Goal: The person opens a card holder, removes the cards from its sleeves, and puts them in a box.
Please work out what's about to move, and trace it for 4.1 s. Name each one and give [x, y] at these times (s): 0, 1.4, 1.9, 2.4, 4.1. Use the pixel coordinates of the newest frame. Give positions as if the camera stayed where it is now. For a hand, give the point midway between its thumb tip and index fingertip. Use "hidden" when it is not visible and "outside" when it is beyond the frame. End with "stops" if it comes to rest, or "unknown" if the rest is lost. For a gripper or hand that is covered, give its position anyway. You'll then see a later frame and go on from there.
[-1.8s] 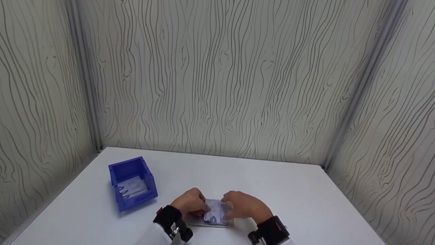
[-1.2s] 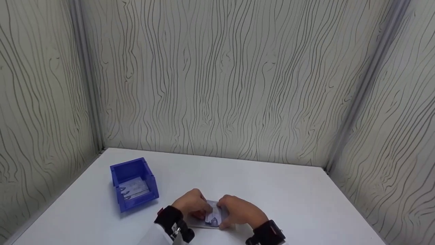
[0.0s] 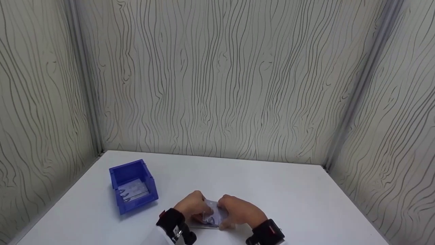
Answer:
pale printed card: [212, 214] [210, 213] [203, 207] hidden [135, 174]

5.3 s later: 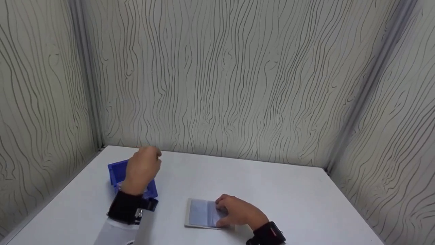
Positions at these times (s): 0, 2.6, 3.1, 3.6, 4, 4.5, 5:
left hand: [163, 164] [203, 216] unknown
right hand: [221, 223] [232, 226] [230, 213] [226, 207] [221, 215] [216, 224] [225, 220]

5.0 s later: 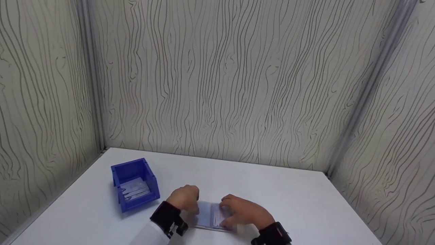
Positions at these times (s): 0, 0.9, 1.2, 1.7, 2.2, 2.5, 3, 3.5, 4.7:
left hand: [203, 213] [218, 216] stops

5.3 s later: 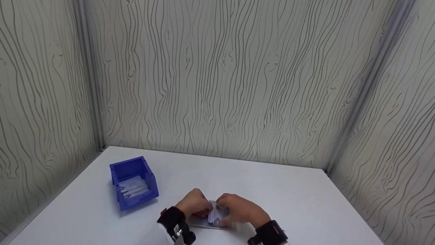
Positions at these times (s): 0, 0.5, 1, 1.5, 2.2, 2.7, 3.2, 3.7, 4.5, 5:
pale printed card: [216, 214] [216, 214] [213, 213] [213, 213] [211, 213] [208, 209] [203, 205] [197, 190] [134, 164] [136, 171]
left hand: [216, 215] [218, 216] [215, 215] [215, 215] [214, 213] [211, 210] [208, 208] [201, 194] [136, 168] [134, 175]

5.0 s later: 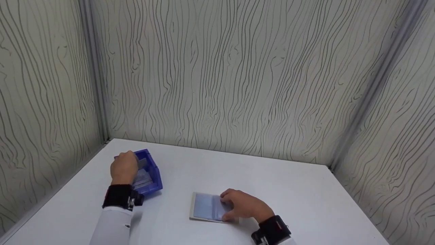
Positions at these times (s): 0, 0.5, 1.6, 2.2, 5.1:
pale printed card: [140, 164] [145, 176] [145, 178] hidden hidden
left hand: [139, 168] [147, 177] [149, 179] [150, 172] unknown

